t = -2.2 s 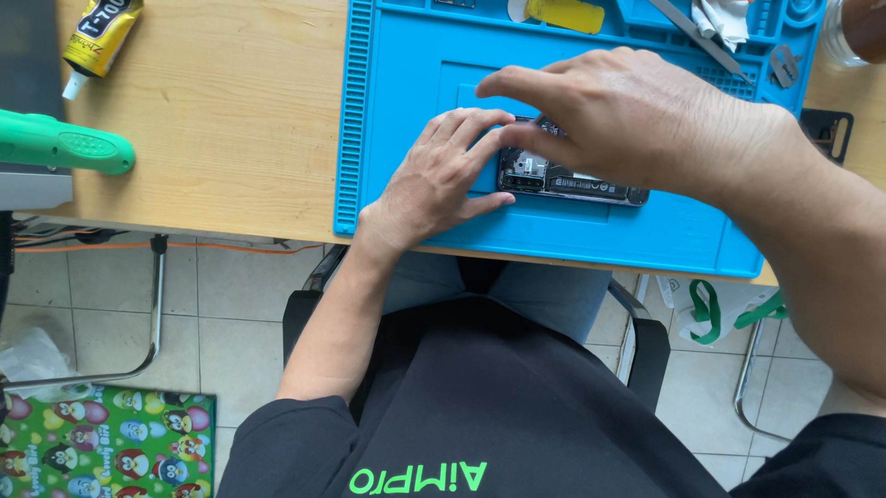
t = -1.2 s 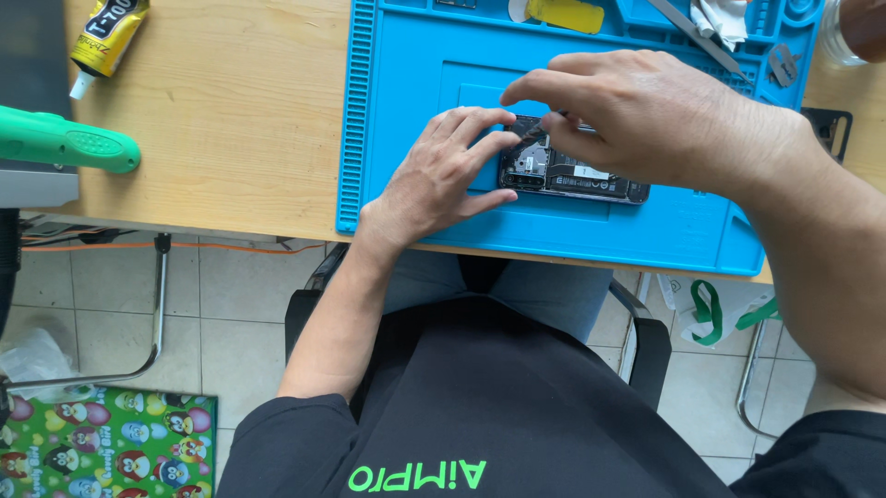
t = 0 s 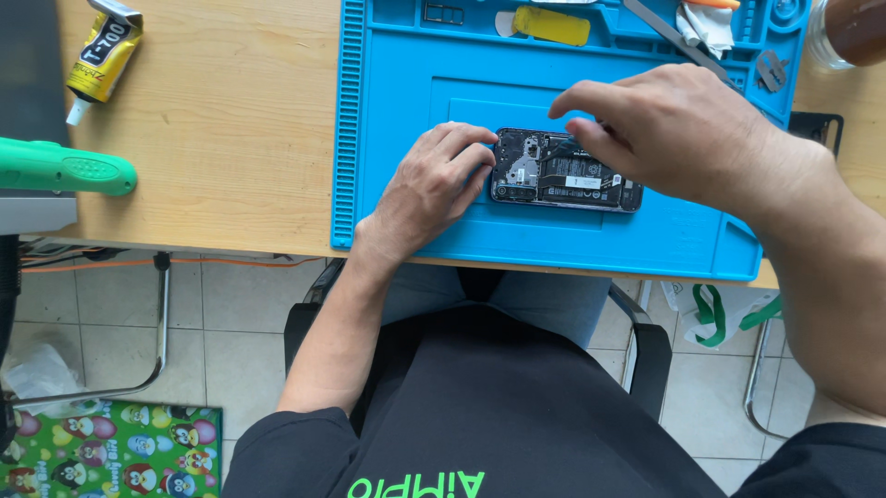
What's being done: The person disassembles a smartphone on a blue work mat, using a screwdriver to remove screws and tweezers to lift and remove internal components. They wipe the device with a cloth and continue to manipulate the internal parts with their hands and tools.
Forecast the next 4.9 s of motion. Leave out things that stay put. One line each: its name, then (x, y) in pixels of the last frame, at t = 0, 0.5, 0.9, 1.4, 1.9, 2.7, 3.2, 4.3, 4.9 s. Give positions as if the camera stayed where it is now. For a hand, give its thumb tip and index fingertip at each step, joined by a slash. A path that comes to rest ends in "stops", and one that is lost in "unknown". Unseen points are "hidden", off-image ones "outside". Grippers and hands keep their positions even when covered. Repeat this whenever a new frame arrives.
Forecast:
dark precision screwdriver: (582, 136) (575, 140) (576, 138) (577, 135) (577, 133) (584, 130) (588, 128) (603, 129) (712, 138)
right hand: (573, 131)/(557, 104) (555, 152)/(509, 94) (563, 144)/(532, 87) (551, 135)/(539, 86) (564, 162)/(528, 87) (569, 122)/(547, 88) (572, 149)/(533, 86) (601, 134)/(573, 93) (757, 138)/(753, 116)

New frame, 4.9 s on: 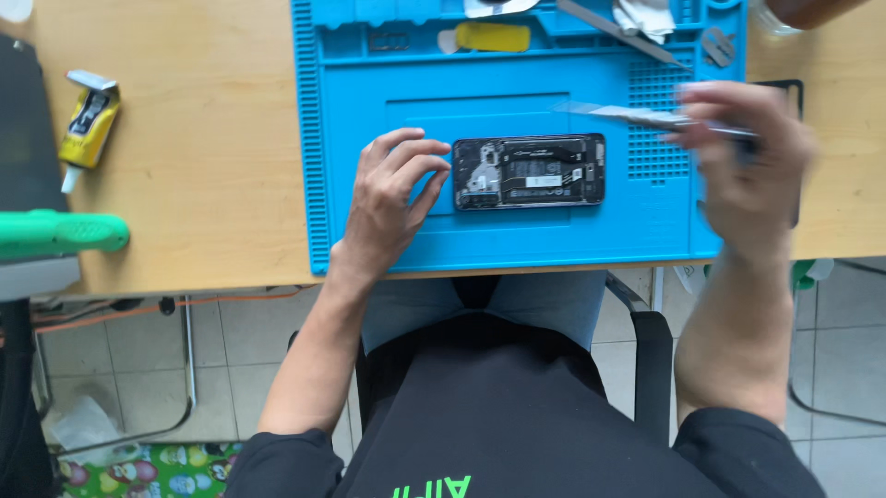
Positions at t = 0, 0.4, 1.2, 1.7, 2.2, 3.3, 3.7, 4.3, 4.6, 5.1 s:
dark precision screwdriver: (662, 120) (880, 130) outside hidden hidden hidden hidden hidden hidden hidden
left hand: (452, 166)/(449, 165) (657, 113)/(664, 106) (555, 117)/(564, 86) (498, 257)/(515, 188) (499, 237)/(498, 179) (468, 208)/(465, 175) stops
right hand: (704, 115)/(697, 94) outside outside (559, 186)/(560, 186) (530, 199)/(577, 194) (536, 197)/(532, 172) (525, 205)/(525, 172) (523, 193)/(531, 179) (531, 195)/(538, 176) (514, 215)/(562, 184)

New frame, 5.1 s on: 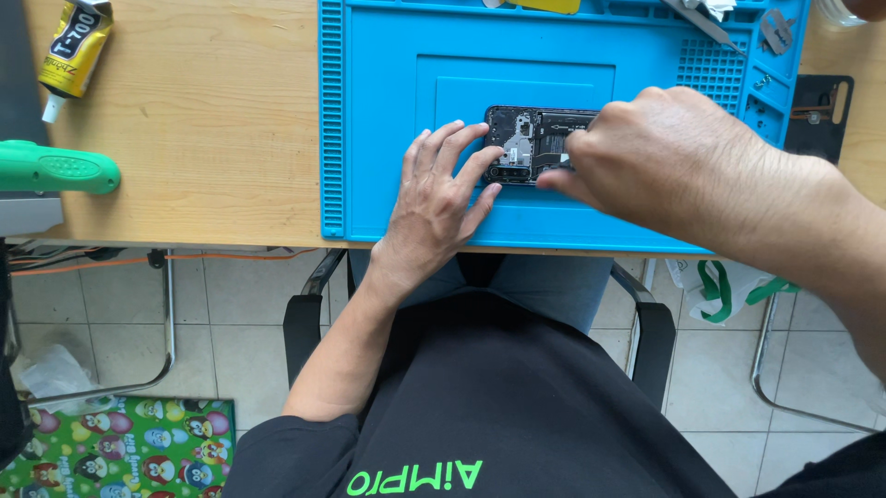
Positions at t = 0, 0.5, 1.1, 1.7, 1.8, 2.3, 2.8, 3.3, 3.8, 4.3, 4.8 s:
right hand: (548, 192)/(600, 163) (586, 173)/(565, 151) (603, 186)/(607, 165) (577, 170)/(571, 147) (577, 169)/(572, 144) (579, 149)/(554, 142) (534, 156)/(573, 133) (539, 170)/(560, 130) (566, 156)/(552, 131) (554, 156)/(556, 130) (530, 169)/(567, 152)

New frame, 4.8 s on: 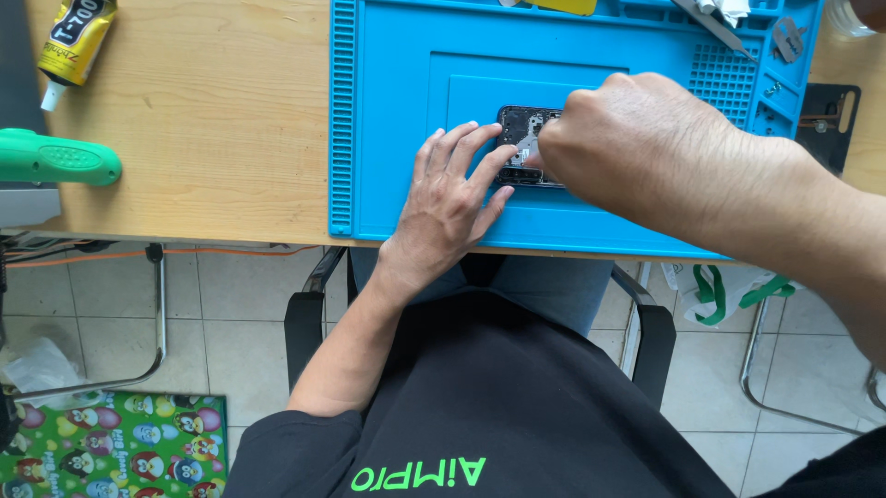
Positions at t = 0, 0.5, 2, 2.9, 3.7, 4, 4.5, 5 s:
left hand: (509, 185)/(512, 148) (509, 185)/(512, 150) (520, 207)/(532, 165) (513, 192)/(522, 153) (511, 185)/(518, 149) (504, 181)/(510, 144) stops
right hand: (543, 171)/(579, 155) (599, 165)/(562, 154) (563, 177)/(582, 163) (581, 174)/(561, 169) (547, 185)/(560, 158) (555, 167)/(555, 155) (554, 177)/(532, 147) (549, 188)/(520, 128)

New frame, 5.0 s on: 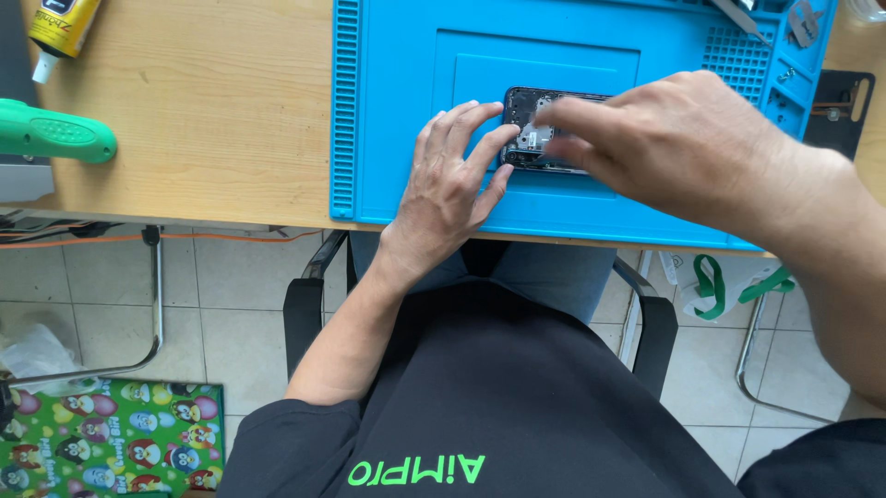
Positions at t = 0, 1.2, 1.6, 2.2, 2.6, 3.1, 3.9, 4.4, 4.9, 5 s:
dark precision screwdriver: hidden hidden hidden (571, 165) (554, 159) hidden hidden hidden hidden hidden
left hand: (508, 164)/(514, 127) (507, 165)/(516, 133) (480, 157)/(514, 132) (483, 157)/(515, 134) (483, 158)/(524, 143) (487, 159)/(522, 144) (474, 156)/(514, 129) (477, 156)/(511, 134) (482, 155)/(508, 140) (483, 155)/(508, 141)
right hand: (554, 170)/(526, 108) (563, 163)/(539, 122) (578, 161)/(534, 123) (607, 180)/(600, 165) (584, 170)/(579, 155) (553, 149)/(571, 149) (515, 177)/(482, 121) (535, 162)/(481, 104) (548, 159)/(480, 108) (543, 169)/(490, 107)

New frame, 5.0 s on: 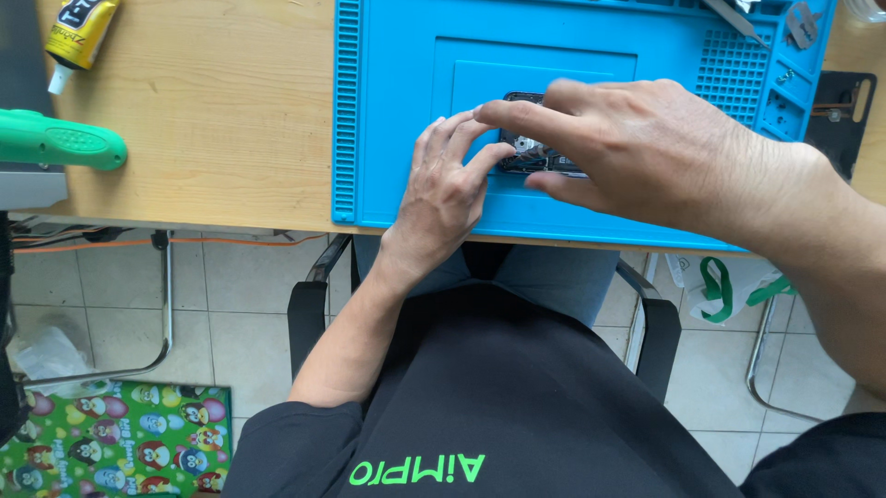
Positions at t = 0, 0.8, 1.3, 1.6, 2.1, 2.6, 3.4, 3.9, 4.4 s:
opened black smartphone: (543, 155) (543, 155) (543, 155) (543, 155) (543, 155) (543, 155) (543, 155) (619, 128) (610, 42)
dark precision screwdriver: hidden hidden (547, 168) (602, 134) (601, 182) (409, 92) (426, 44) (414, 77) (414, 77)
metal tweezers: (730, 17) (730, 17) (730, 17) (730, 17) (730, 17) (730, 17) outside outside outside
left hand: (483, 161)/(508, 146) (483, 161)/(511, 146) (484, 162)/(511, 146) (488, 159)/(513, 135) (538, 207)/(546, 153) (421, 106)/(416, 124) (453, 112)/(441, 67) (511, 181)/(541, 91) (518, 106)/outside
right hand: (541, 174)/(488, 114) (534, 179)/(500, 123) (582, 185)/(568, 167) (631, 156)/(617, 132) (595, 192)/(592, 178) (665, 53)/(666, 14) (753, 20)/outside (753, 26)/(734, 2) outside/(681, 5)

